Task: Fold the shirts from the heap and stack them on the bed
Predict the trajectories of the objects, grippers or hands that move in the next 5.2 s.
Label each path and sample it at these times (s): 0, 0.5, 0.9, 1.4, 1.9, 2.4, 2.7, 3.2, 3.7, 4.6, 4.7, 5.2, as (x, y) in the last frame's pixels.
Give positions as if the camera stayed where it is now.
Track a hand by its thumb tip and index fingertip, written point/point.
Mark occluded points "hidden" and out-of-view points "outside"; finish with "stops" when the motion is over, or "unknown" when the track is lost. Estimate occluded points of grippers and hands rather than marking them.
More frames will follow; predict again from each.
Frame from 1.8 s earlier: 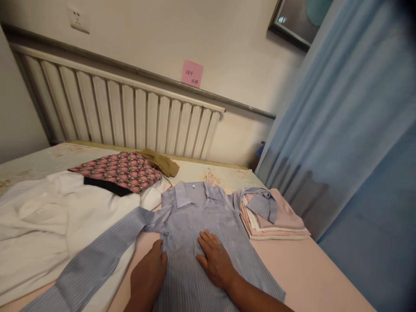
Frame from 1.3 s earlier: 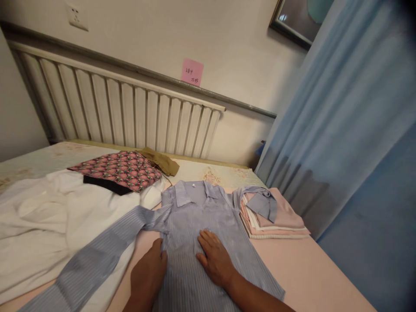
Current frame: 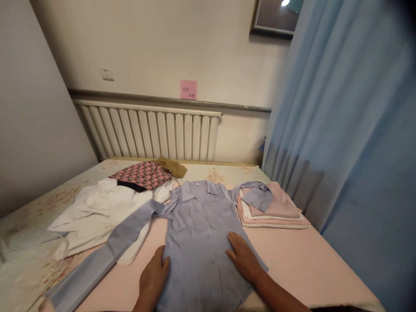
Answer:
left hand: (166, 256)/(163, 247) (158, 279)/(156, 268) (150, 296)/(151, 285) (149, 297)/(150, 287) (148, 298)/(149, 288) (159, 280)/(160, 263) (194, 264)/(195, 248) (194, 256)/(190, 242) (188, 253)/(186, 239) (190, 260)/(187, 240) (190, 261)/(188, 241) (192, 262)/(189, 242)
right hand: (229, 251)/(227, 236) (240, 259)/(237, 244) stops

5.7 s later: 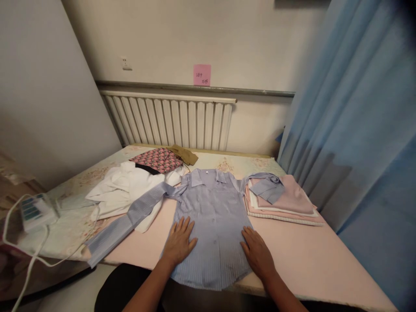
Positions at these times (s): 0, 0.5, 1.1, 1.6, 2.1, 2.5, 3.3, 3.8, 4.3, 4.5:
right hand: (243, 242)/(241, 232) (243, 242)/(242, 231) (243, 242)/(241, 231) (243, 243)/(242, 231) (243, 242)/(241, 232) (243, 242)/(241, 231) (243, 242)/(241, 232) (239, 234)/(236, 225) (208, 225)/(209, 213) (208, 224)/(208, 213)

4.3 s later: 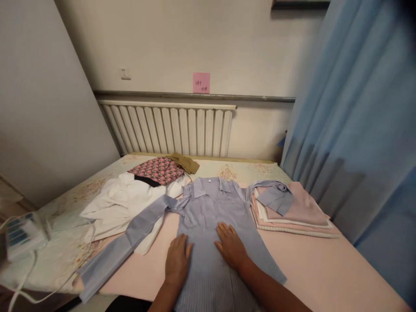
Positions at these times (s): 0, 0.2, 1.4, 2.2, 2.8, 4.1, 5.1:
left hand: (193, 246)/(190, 237) (180, 228)/(179, 227) (181, 211)/(175, 210) (179, 217)/(174, 211) (172, 255)/(172, 243) (189, 248)/(195, 234) (190, 249)/(191, 235)
right hand: (215, 242)/(215, 227) (215, 241)/(215, 227) (216, 239)/(214, 226) (216, 239)/(214, 226) (217, 252)/(216, 235) (260, 261)/(258, 248) (262, 262)/(258, 248)

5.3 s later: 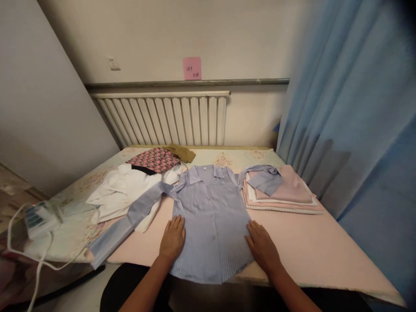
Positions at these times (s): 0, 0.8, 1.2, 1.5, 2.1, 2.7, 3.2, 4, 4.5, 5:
left hand: (183, 228)/(185, 218) (196, 235)/(201, 231) (197, 237)/(202, 233) (196, 237)/(202, 233) (196, 238)/(202, 234) (193, 236)/(196, 224) stops

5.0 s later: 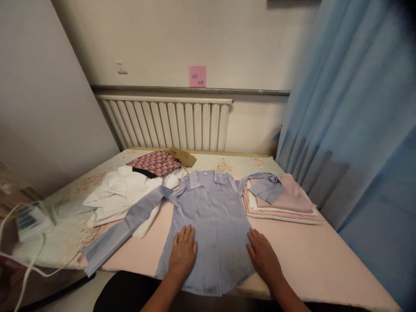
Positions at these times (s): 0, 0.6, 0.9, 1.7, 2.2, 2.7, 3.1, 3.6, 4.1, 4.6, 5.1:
light blue striped shirt: (209, 224) (209, 224) (209, 224) (209, 224) (209, 222) (207, 220) (204, 220) (200, 221) (200, 220) (205, 221) (206, 222)
right hand: (248, 245)/(247, 234) (249, 245)/(247, 234) (249, 245)/(247, 234) (250, 243)/(247, 233) (275, 193)/(280, 194) (276, 173)/(276, 175) (281, 127)/(281, 126) (269, 107)/(269, 109) (183, 216)/(179, 219) (240, 229)/(236, 223) (259, 240)/(259, 240)

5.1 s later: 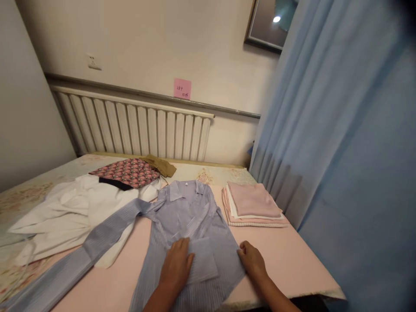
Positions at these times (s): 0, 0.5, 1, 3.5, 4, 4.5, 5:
left hand: (189, 253)/(189, 240) (187, 256)/(193, 249) (163, 275)/(162, 276) (130, 190)/(130, 197) unknown
right hand: (242, 250)/(241, 250) (245, 250)/(242, 254) (245, 250)/(242, 254) (230, 258)/(224, 257) (223, 273)/(216, 272) (207, 296)/(200, 284) (233, 265)/(227, 257)

